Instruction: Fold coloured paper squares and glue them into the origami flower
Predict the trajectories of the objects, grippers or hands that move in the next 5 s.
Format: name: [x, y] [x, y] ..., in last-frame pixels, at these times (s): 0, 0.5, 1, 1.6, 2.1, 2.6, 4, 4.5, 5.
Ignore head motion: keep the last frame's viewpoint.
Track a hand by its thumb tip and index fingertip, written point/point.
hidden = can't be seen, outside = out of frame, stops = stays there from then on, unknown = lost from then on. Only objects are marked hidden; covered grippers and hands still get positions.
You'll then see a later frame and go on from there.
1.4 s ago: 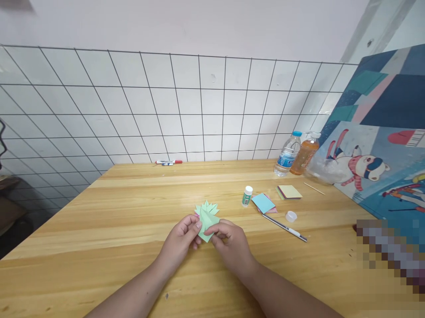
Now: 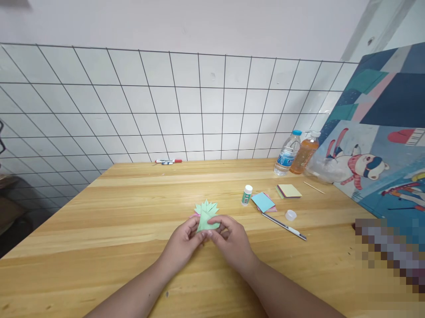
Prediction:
light green folded paper square: [207, 223] [206, 223] [206, 222] [205, 225] [203, 232] [208, 240] [207, 225] [212, 224] [213, 225]
left hand: [211, 230]/[213, 222] [211, 231]/[211, 221] [211, 232]/[213, 224] [210, 232]/[210, 229] [207, 229]/[208, 231] [207, 226]/[204, 234] [204, 220]/[206, 231] [211, 232]/[211, 245] [210, 234]/[210, 247]
right hand: [211, 231]/[209, 225] [213, 227]/[216, 210] [212, 224]/[216, 219] [212, 225]/[211, 221] [214, 228]/[208, 227] [218, 222]/[209, 223] [212, 236]/[205, 224] [213, 224]/[215, 223] [217, 218]/[217, 216]

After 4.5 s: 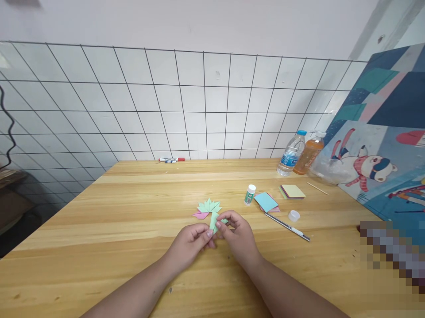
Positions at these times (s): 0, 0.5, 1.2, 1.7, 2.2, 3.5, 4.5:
light green folded paper square: [215, 223] [215, 223] [212, 223] [208, 230] [214, 231] [213, 234] [216, 235]
left hand: [214, 231]/[214, 243] [213, 232]/[213, 245] [214, 232]/[212, 238] [210, 223]/[210, 226] [211, 225]/[212, 231] [212, 226]/[214, 233] [209, 226]/[213, 235]
right hand: [216, 222]/[218, 221] [220, 216]/[220, 215] [216, 220]/[217, 223] [215, 222]/[211, 222] [216, 221]/[211, 223] [214, 223]/[211, 227] [217, 224]/[222, 230]

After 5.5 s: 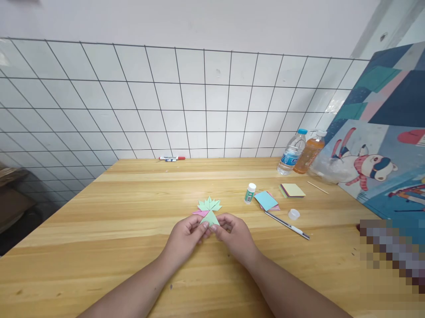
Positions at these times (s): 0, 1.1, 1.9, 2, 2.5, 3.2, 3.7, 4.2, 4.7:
light green folded paper square: [211, 219] [210, 214] [217, 224] [216, 225] [215, 226] [213, 226] [210, 227] [212, 233] [210, 237]
left hand: [212, 223]/[211, 229] [199, 211]/[205, 217] [209, 231]/[212, 233] [208, 232]/[210, 236] [213, 230]/[212, 232] [212, 226]/[210, 227] [213, 227]/[210, 232] [213, 226]/[211, 235] [209, 225]/[210, 237]
right hand: [212, 226]/[210, 223] [219, 218]/[222, 227] [214, 224]/[217, 227] [214, 225]/[217, 228] [208, 231]/[216, 223] [215, 221]/[214, 226] [213, 224]/[214, 229] [214, 226]/[213, 223] [215, 230]/[210, 229]

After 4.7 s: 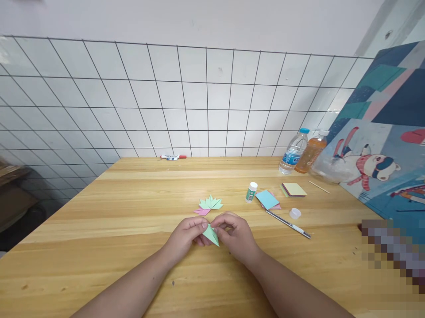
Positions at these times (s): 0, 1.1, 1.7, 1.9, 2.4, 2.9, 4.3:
light green folded paper square: [211, 235] [215, 237] [213, 239] [213, 235] [216, 234] [216, 227] [212, 217]
right hand: [216, 228]/[211, 227] [214, 225]/[216, 230] [213, 229]/[216, 233] [214, 226]/[215, 229] [221, 215]/[221, 224] [220, 218]/[221, 224] [216, 231]/[208, 226]

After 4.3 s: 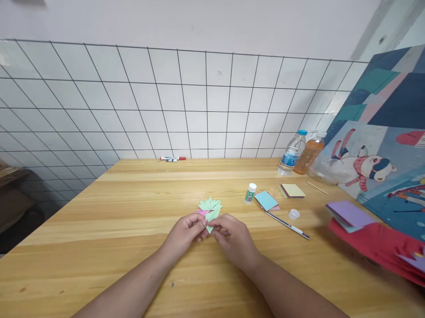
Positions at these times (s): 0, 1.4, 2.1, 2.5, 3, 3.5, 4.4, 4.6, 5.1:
light green folded paper square: [212, 218] [214, 218] [214, 217] [214, 216] [214, 217] [213, 221] [214, 230] [216, 229] [218, 224]
left hand: [209, 220]/[208, 229] [214, 226]/[212, 234] [216, 227]/[213, 236] [213, 225]/[211, 234] [213, 226]/[211, 235] [215, 228]/[212, 237] [216, 233]/[211, 244] [216, 230]/[216, 229] [214, 227]/[218, 230]
right hand: [215, 232]/[207, 227] [214, 223]/[218, 224] [216, 222]/[220, 225] [211, 224]/[213, 224] [214, 223]/[216, 226] [213, 223]/[218, 230] [220, 217]/[224, 229] [221, 215]/[225, 227] [211, 229]/[213, 222]

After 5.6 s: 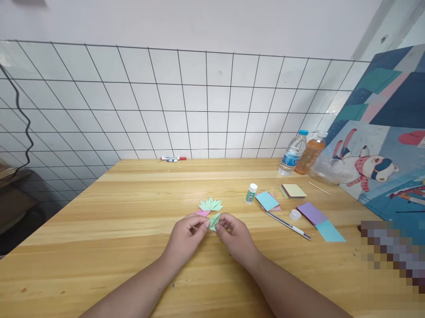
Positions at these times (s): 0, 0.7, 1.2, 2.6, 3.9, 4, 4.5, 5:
left hand: [210, 223]/[213, 226] [212, 226]/[209, 225] [213, 226]/[212, 225] [214, 224]/[210, 223] [214, 225]/[213, 220] [214, 226]/[212, 221] [218, 231]/[216, 223] [216, 231]/[216, 221]
right hand: [216, 226]/[213, 227] [216, 231]/[211, 222] [217, 233]/[210, 217] [218, 226]/[213, 222] [218, 227]/[216, 217] [217, 227]/[215, 224] [218, 228]/[216, 227] [218, 230]/[214, 222]

